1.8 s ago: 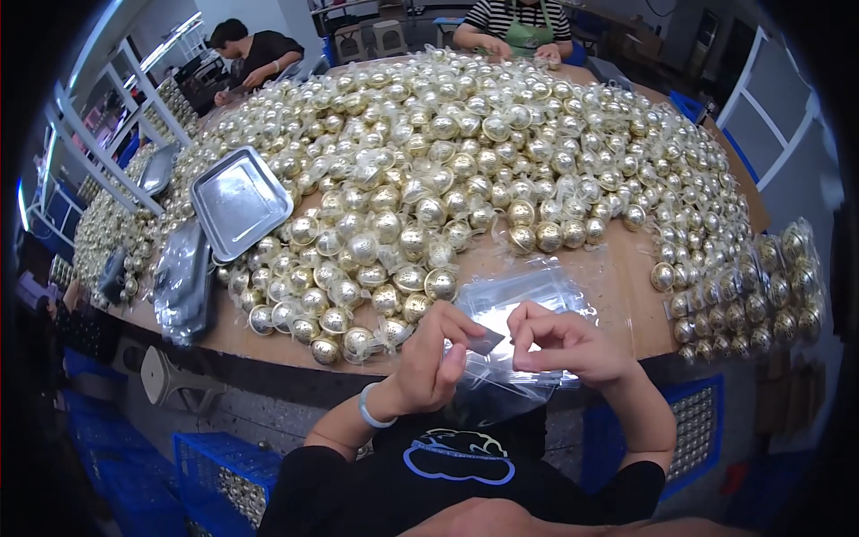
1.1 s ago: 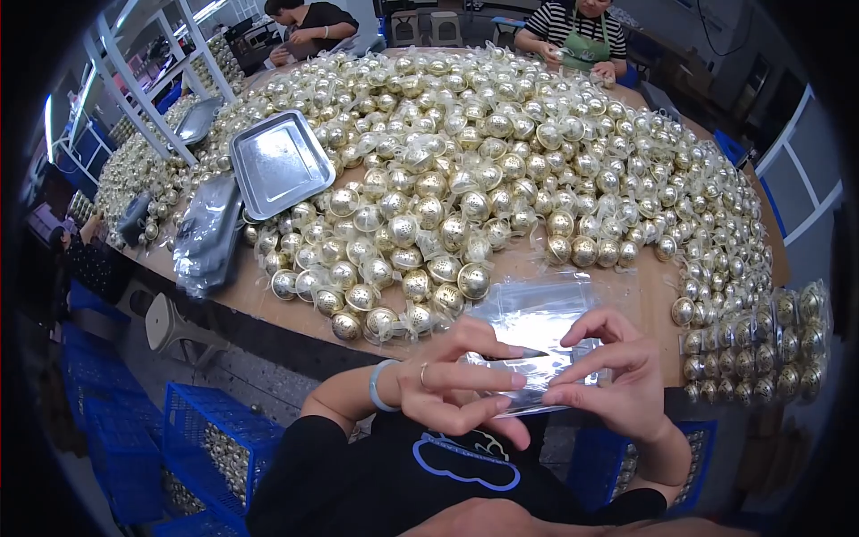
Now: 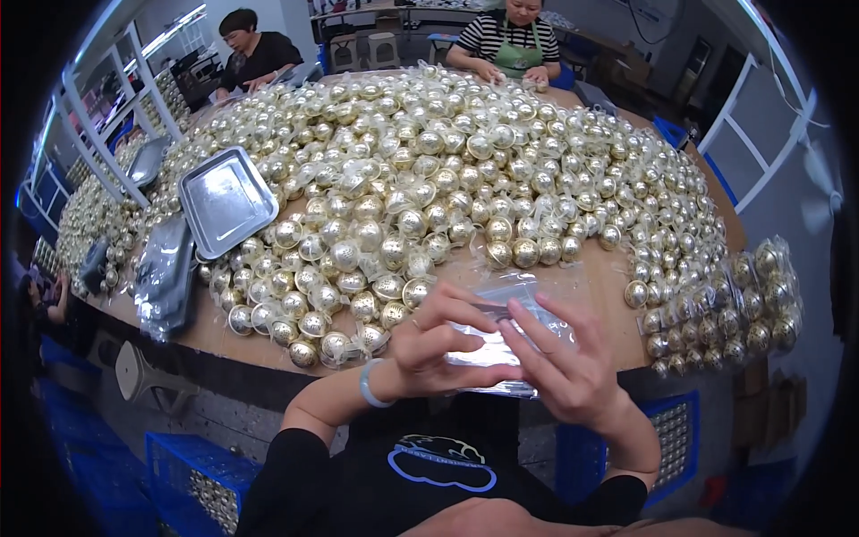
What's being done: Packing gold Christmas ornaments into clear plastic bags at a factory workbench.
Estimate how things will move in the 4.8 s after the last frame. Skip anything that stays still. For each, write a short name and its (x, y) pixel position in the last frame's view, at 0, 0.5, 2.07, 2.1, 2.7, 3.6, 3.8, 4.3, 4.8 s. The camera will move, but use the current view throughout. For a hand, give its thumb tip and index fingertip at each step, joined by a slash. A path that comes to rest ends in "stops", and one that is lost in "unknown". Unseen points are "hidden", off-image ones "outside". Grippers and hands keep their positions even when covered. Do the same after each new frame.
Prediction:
rectangular metal tray: (227, 201) (227, 201) (424, 151) (421, 151) (437, 156) stops
gold ball ornament: hidden hidden hidden hidden hidden (515, 284) (571, 357) (467, 408) (558, 434)
gold ball ornament: hidden hidden hidden hidden hidden (431, 217) (460, 275) (435, 300) (435, 300)
left hand: (510, 379)/(480, 349) (338, 341)/(284, 334) (287, 157)/(261, 145) (290, 160)/(268, 144) (296, 144)/(288, 136) (449, 235)/(446, 210) (459, 300)/(464, 278) (402, 399)/(401, 403) (434, 420)/(435, 401)
right hand: (515, 367)/(508, 327) (484, 314)/(468, 287) (494, 181)/(495, 159) (491, 193)/(491, 170) (539, 278)/(538, 260) (524, 252)/(505, 261) (578, 341)/(550, 345) (453, 406)/(464, 396) (543, 441)/(549, 420)

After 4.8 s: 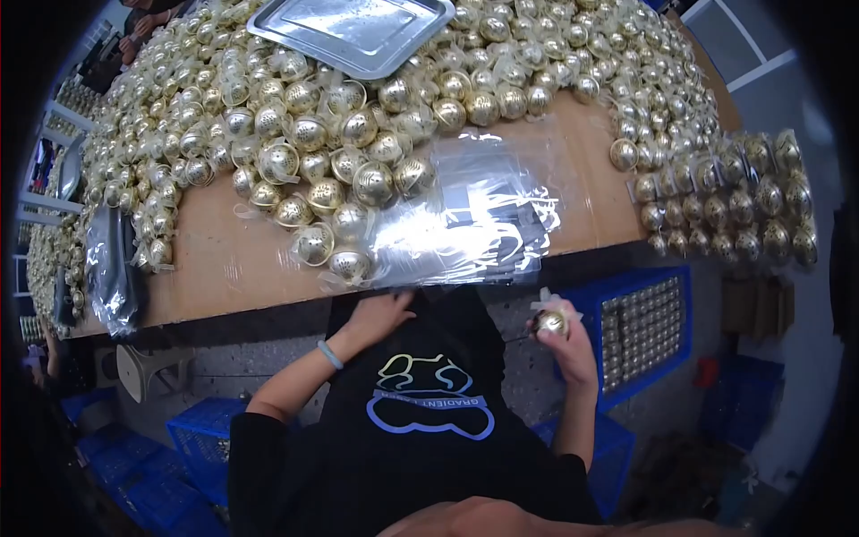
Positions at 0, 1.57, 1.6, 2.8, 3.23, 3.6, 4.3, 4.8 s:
clear plastic package: (497, 235) (472, 233) (473, 232) (489, 227) (481, 223) (487, 219) (479, 232) (472, 229)
gold ball ornament: (550, 324) (493, 233) (492, 232) (463, 204) (453, 202) (451, 197) (450, 205) (451, 209)
gold ball ornament: (394, 295) (394, 295) (394, 295) (445, 106) (576, 153) (607, 222) (492, 239) (465, 227)
left hand: (412, 318)/(410, 296) (457, 261)/(484, 216) (458, 258)/(486, 216) (474, 265)/(484, 235) (468, 267)/(477, 227) (470, 268)/(476, 214) (484, 270)/(484, 206) (484, 272)/(493, 217)
right hand: (534, 334)/(538, 306) (499, 253)/(493, 216) (495, 253)/(490, 214) (481, 126)/(463, 121) (540, 207)/(551, 151) (577, 244)/(602, 206) (524, 261)/(505, 225) (484, 253)/(473, 225)

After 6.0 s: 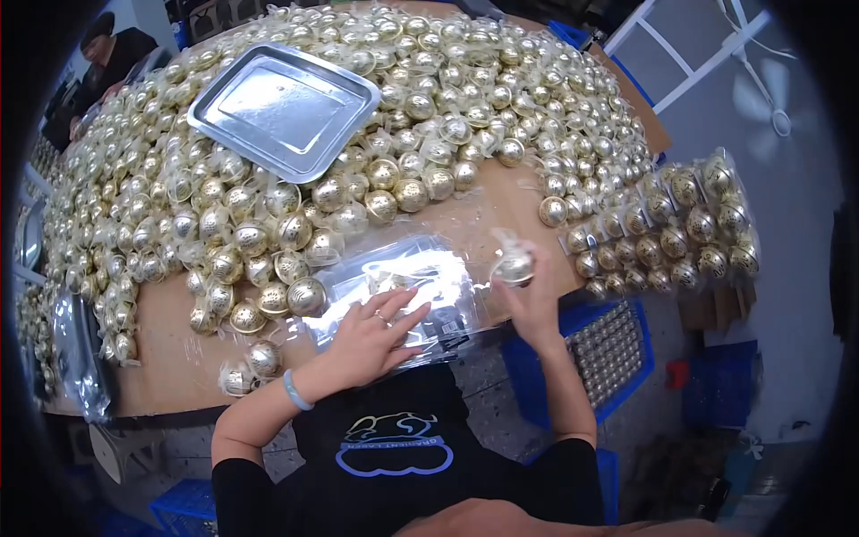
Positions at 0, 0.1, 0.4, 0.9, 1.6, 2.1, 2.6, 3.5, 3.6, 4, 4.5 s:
clear plastic package: (416, 311) (424, 312) (423, 315) (421, 312) (400, 289) (415, 304) (415, 311) (415, 304) (415, 307) (420, 308) (426, 304)
gold ball ornament: (511, 266) (542, 277) (458, 304) (430, 295) (423, 288) stops
gold ball ornament: (263, 357) (263, 357) (263, 357) (263, 357) (263, 357) (509, 243) (435, 328) (420, 321) stops
gold ball ornament: (510, 152) (510, 152) (510, 152) (510, 152) (510, 152) (510, 152) (510, 152) (512, 167) (519, 194) (528, 249) (489, 279)
left hand: (413, 354)/(429, 308) (415, 354)/(430, 309) (410, 357)/(429, 312) (414, 355)/(430, 312) (424, 342)/(433, 304) (410, 351)/(427, 306) (398, 360)/(428, 314) (424, 355)/(432, 317) (425, 355)/(431, 318) (425, 351)/(443, 303) (426, 348)/(442, 287)
right hand: (496, 282)/(519, 248) (517, 290)/(537, 261) (468, 326)/(459, 283) (448, 314)/(440, 280) (333, 330)/(303, 321) (495, 275)/(503, 237) (458, 331)/(443, 309) (500, 183)/(522, 161) (504, 211)/(528, 184) (509, 271)/(531, 236) (496, 303)/(495, 267)

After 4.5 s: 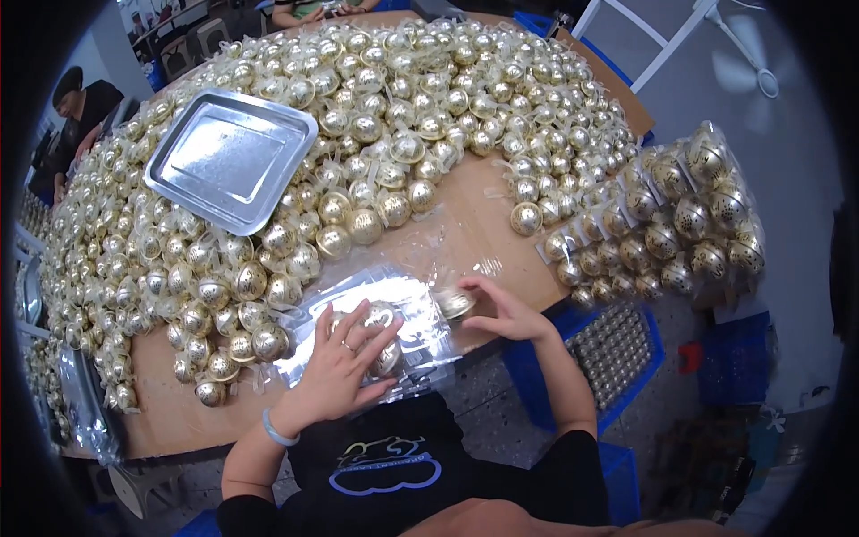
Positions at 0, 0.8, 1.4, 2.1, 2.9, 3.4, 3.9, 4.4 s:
clear plastic package: (387, 338) (390, 332) (393, 333) (398, 332) (372, 367) (358, 373) (351, 381) (353, 397)
gold ball ornament: (454, 303) (406, 307) (398, 309) (402, 302) (337, 380) (322, 391) (319, 401) hidden
gold ball ornament: hidden hidden (486, 227) (418, 339) (397, 369) (380, 378) (370, 383) (353, 401)
left hand: (392, 383)/(399, 320) (393, 382)/(408, 339) (392, 383)/(414, 327) (384, 379)/(398, 324) (382, 394)/(347, 372) (368, 395)/(326, 383) (316, 379)/(276, 356) (320, 391)/(309, 382)
right hand: (469, 325)/(464, 287) (450, 289)/(442, 269) (471, 242)/(489, 206) (457, 335)/(446, 315) (393, 334)/(367, 307) (392, 388)/(368, 339) (381, 406)/(364, 357) (383, 402)/(382, 388)

